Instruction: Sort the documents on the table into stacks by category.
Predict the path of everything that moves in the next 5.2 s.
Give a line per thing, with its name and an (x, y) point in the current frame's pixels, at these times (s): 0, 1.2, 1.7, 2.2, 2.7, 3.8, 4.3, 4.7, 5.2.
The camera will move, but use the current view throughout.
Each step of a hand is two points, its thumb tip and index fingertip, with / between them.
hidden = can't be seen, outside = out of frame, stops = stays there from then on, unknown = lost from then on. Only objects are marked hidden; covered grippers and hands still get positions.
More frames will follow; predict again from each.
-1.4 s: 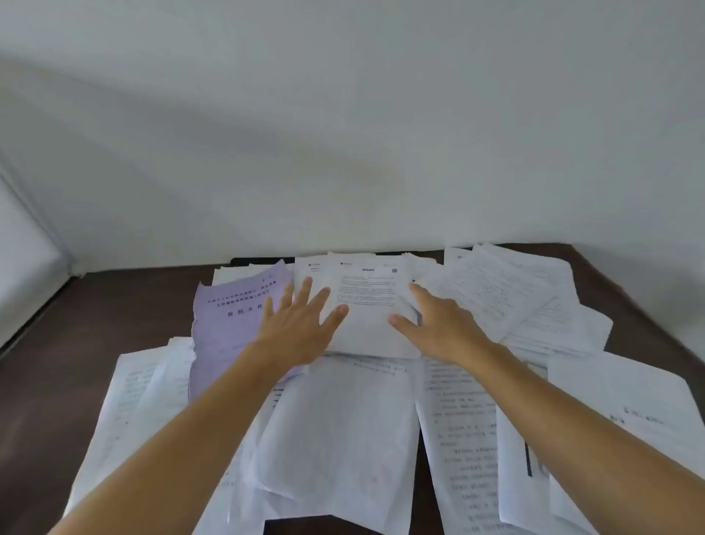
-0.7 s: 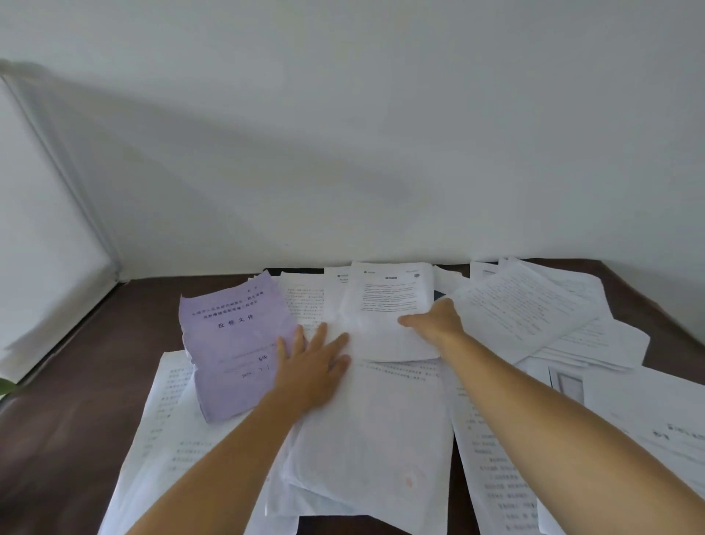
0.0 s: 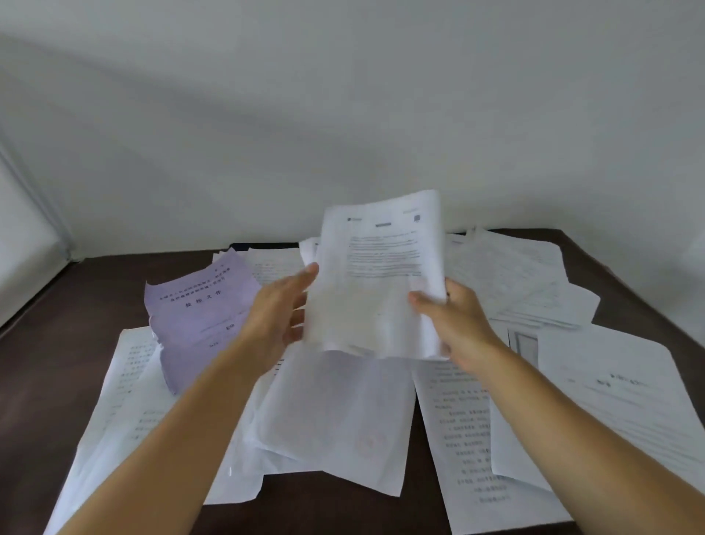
white letterhead document: (377, 278) (399, 402) (332, 429) hidden hidden hidden hidden hidden hidden
white printed text sheet: (496, 274) (334, 351) (353, 348) hidden hidden hidden hidden hidden hidden
white text pages with red seal: (534, 257) (534, 257) (500, 271) (343, 350) (380, 197) (363, 419) (366, 469) stops
white printed text pages: hidden hidden (525, 281) (525, 281) (525, 281) (525, 281) (525, 281) (505, 252) (378, 315)
left hand: (318, 266)/(323, 279) (287, 299)/(311, 313) (315, 343)/(306, 331) (313, 339)/(310, 330) (301, 208)/(298, 206) (305, 365)/(305, 352) (348, 354)/(348, 329) (348, 352)/(355, 347) (335, 333)/(325, 318)
right hand: (410, 294)/(407, 285) (367, 344)/(369, 331) (487, 292)/(490, 310) (304, 388)/(322, 364) (444, 246)/(446, 222) (413, 368)/(412, 371) (458, 322)/(485, 285) (495, 289)/(483, 276) (396, 340)/(402, 313)

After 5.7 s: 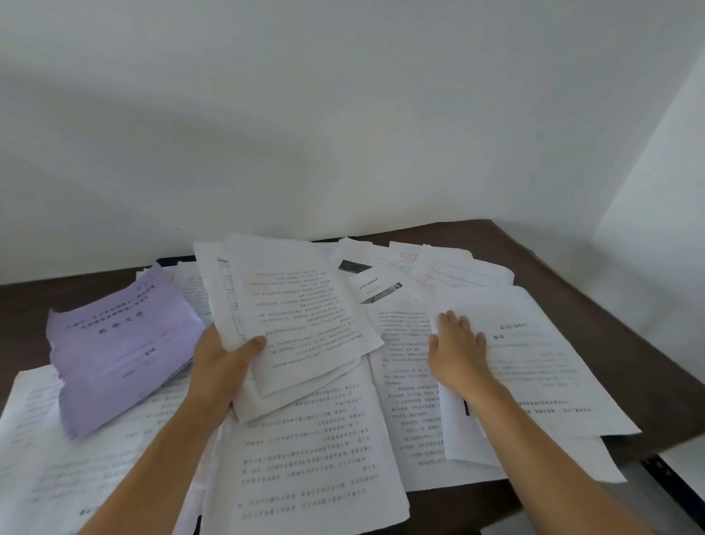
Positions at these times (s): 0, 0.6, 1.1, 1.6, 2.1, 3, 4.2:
white printed text pages: (295, 318) (309, 369) hidden hidden hidden hidden hidden
signed and dated white document: (529, 362) (504, 355) (284, 395) (291, 335) (208, 306) (306, 441) (269, 418)
left hand: (263, 337)/(252, 314) (288, 374)/(290, 348) (224, 313)/(280, 340) (280, 330)/(273, 313) (231, 308)/(215, 277) (253, 396)/(235, 358) (218, 362)/(211, 342)
right hand: (434, 335)/(443, 315) (449, 321)/(448, 301) (377, 370)/(361, 397) (378, 303)/(387, 290) (359, 295)/(356, 255) (343, 378)/(337, 363) (355, 348)/(350, 325)

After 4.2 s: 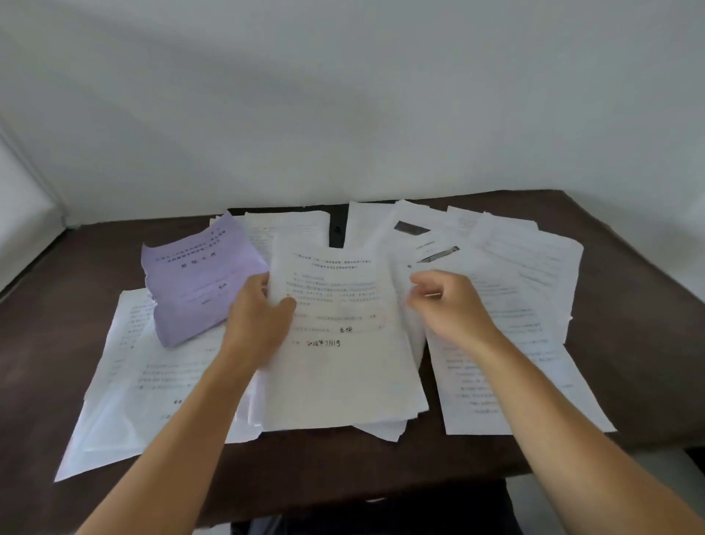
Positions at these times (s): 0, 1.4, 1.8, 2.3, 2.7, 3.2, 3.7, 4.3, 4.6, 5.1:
signed and dated white document: (339, 336) (344, 401) (344, 401) (344, 401) (344, 401) (344, 401) (344, 401) hidden hidden hidden
white densely printed pages: (507, 347) (378, 326) (377, 319) (373, 321) (318, 365) hidden hidden hidden hidden hidden
white papers with table form on top: (531, 263) (531, 263) (531, 263) (482, 230) (376, 290) (363, 213) (344, 238) (341, 345) (345, 244) (368, 243)
left hand: (284, 298)/(278, 280) (347, 291)/(340, 283) (334, 289)/(330, 287) (332, 290)/(326, 289) (304, 260)/(331, 277) (317, 235)/(315, 221) (294, 240)/(285, 214) (302, 323)/(283, 323) (311, 262)/(293, 250) (312, 262)/(309, 242)
right hand: (411, 299)/(407, 278) (412, 258)/(421, 291) (441, 277)/(498, 260) (491, 250)/(490, 248) (329, 310)/(342, 327) (430, 241)/(432, 207) (404, 238)/(403, 218) (364, 317)/(362, 297) (392, 251)/(396, 212) (418, 269)/(421, 237)

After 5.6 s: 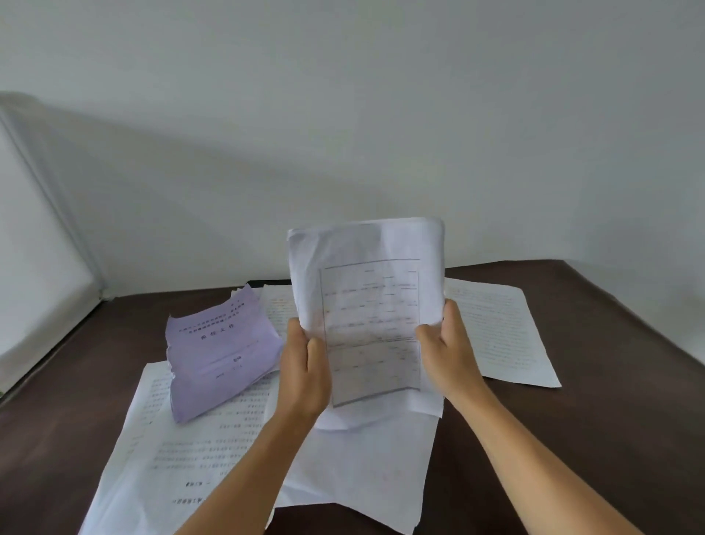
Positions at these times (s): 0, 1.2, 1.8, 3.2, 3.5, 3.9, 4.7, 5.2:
white papers with table form on top: (369, 320) (586, 394) stops
white text sheet with faint seal: (501, 333) (501, 333) (458, 297) (351, 325) (349, 322) (342, 330) (324, 328) (298, 333)
white printouts with black bands: (418, 311) (418, 311) (418, 311) (426, 305) (426, 304) (450, 240) (468, 236) (379, 369)
left hand: (316, 338)/(318, 343) (362, 362)/(364, 359) (360, 370)/(358, 349) (316, 338)/(315, 344) (322, 335)/(321, 346) (332, 349)/(324, 344) (309, 338)/(301, 325) (336, 368)/(334, 355)
right hand: (421, 330)/(421, 316) (424, 343)/(459, 325) (438, 334)/(456, 336) (460, 312)/(457, 302) (461, 305)/(457, 297) (515, 250)/(503, 232) (492, 259)/(496, 256) (405, 357)/(414, 334)

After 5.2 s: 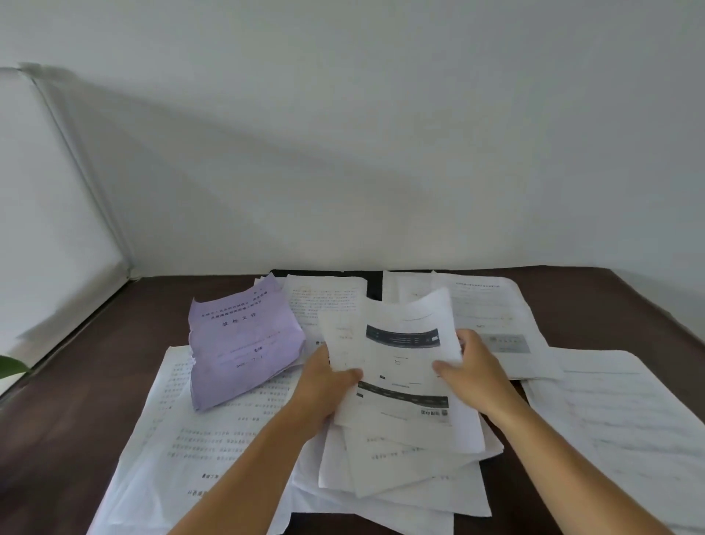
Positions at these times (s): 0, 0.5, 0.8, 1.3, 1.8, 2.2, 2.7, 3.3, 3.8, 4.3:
white printouts with black bands: (405, 373) (412, 278) (381, 317) (379, 297) (505, 323) (627, 440) stops
mostly blank pages with red stamp: (397, 513) (397, 513) (397, 513) (397, 513) (397, 513) (397, 513) (405, 417) (463, 387) (458, 387) (465, 385)
white printouts with black bands: hidden hidden hidden hidden hidden (347, 372) (347, 372) (347, 372) (378, 415) (314, 271)
left hand: (360, 368)/(359, 354) (329, 302)/(329, 273) (330, 322)/(324, 301) (316, 310)/(320, 298) (446, 319)/(443, 307) (513, 376)/(499, 386) (355, 402)/(359, 382) (363, 383)/(360, 364) (368, 394)/(345, 350) (258, 287)/(257, 282)
right hand: (434, 362)/(445, 338) (470, 271)/(475, 246) (446, 304)/(438, 278) (446, 288)/(443, 279) (562, 318)/(555, 285) (648, 387)/(665, 349) (409, 384)/(420, 361) (493, 370)/(489, 367) (491, 372)/(489, 359) (495, 369)/(493, 352)

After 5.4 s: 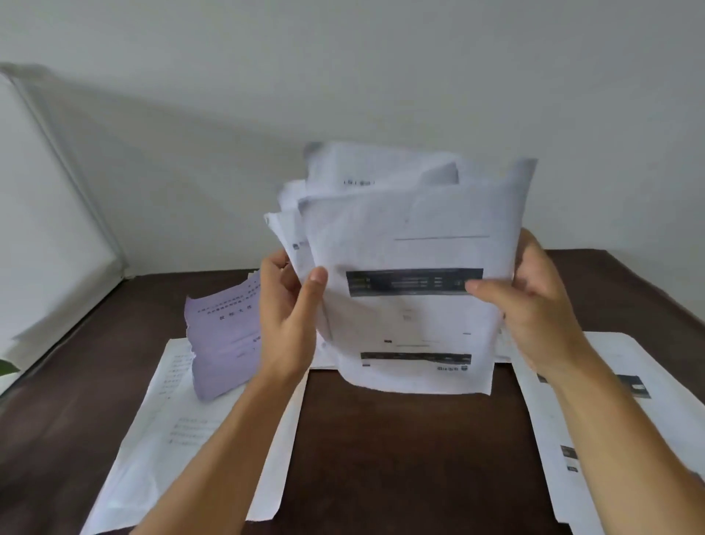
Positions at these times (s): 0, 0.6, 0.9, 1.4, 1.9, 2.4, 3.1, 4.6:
white printouts with black bands: (408, 276) (390, 318) (391, 319) (396, 320) (632, 436) (590, 413) stops
purple cover sheet: (226, 336) (226, 336) (226, 336) (226, 336) (226, 336) (226, 336) (253, 320) (296, 305)
white text pages with headings: (182, 436) (182, 436) (182, 436) (182, 436) (182, 436) (182, 436) (287, 425) (377, 343)
left hand: (319, 268)/(307, 256) (339, 312)/(321, 280) (330, 299)/(323, 258) (327, 323)/(326, 313) (526, 394)/(509, 370) (295, 343)/(290, 322) (280, 354)/(279, 334) (266, 336)/(263, 343)
right hand: (468, 285)/(472, 239) (456, 322)/(452, 299) (456, 315)/(452, 292) (455, 324)/(449, 304) (686, 415)/(661, 393) (423, 338)/(422, 311) (311, 400)/(314, 377) (417, 359)/(419, 344)

